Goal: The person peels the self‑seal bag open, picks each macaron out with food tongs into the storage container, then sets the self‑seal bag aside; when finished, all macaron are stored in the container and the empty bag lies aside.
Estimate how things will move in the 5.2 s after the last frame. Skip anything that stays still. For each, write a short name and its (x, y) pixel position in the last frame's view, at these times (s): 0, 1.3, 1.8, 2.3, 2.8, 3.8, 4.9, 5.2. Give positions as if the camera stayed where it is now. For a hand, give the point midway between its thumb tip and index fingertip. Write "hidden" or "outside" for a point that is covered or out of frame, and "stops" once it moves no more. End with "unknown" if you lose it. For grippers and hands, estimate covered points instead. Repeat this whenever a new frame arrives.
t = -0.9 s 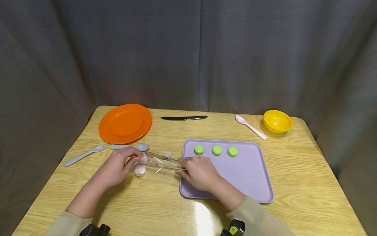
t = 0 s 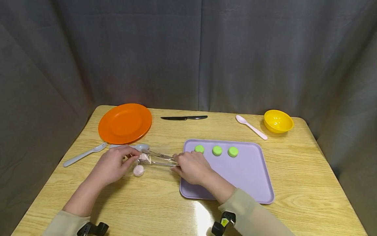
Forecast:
metal food tongs: (169, 161) (212, 166) (236, 166) (247, 175) (248, 173) (201, 165) (170, 168) (165, 169)
pale pink macaron: (143, 157) (183, 158) (208, 155) (220, 165) stops
right hand: (176, 164) (220, 171) (243, 173) (254, 183) (254, 181) (211, 169) (181, 172) (177, 171)

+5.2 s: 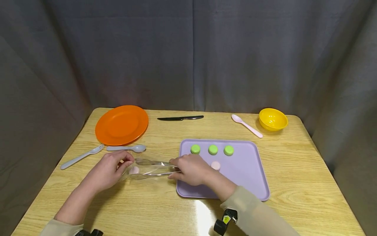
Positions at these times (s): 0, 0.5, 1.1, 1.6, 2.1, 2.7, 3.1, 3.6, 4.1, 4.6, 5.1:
metal food tongs: (161, 169) (158, 170) (162, 167) (180, 165) (202, 166) (237, 166) (252, 169) (258, 175) (260, 175) (274, 162) (291, 159)
clear self-seal plastic bag: (152, 169) (151, 171) (152, 171) (149, 172) (149, 170) (150, 169) (151, 169) (151, 169) (151, 170) (152, 171) (153, 178)
pale pink macaron: (134, 171) (132, 171) (137, 167) (155, 164) (175, 164) (209, 158) (225, 160) (231, 166) stops
left hand: (137, 161) (137, 161) (136, 161) (135, 160) (136, 160) (135, 161) (136, 160) (136, 160) (136, 161) (137, 162) (141, 168)
right hand: (173, 171) (170, 172) (176, 171) (194, 170) (214, 171) (246, 174) (260, 178) (265, 180) (266, 181) (278, 172) (291, 170)

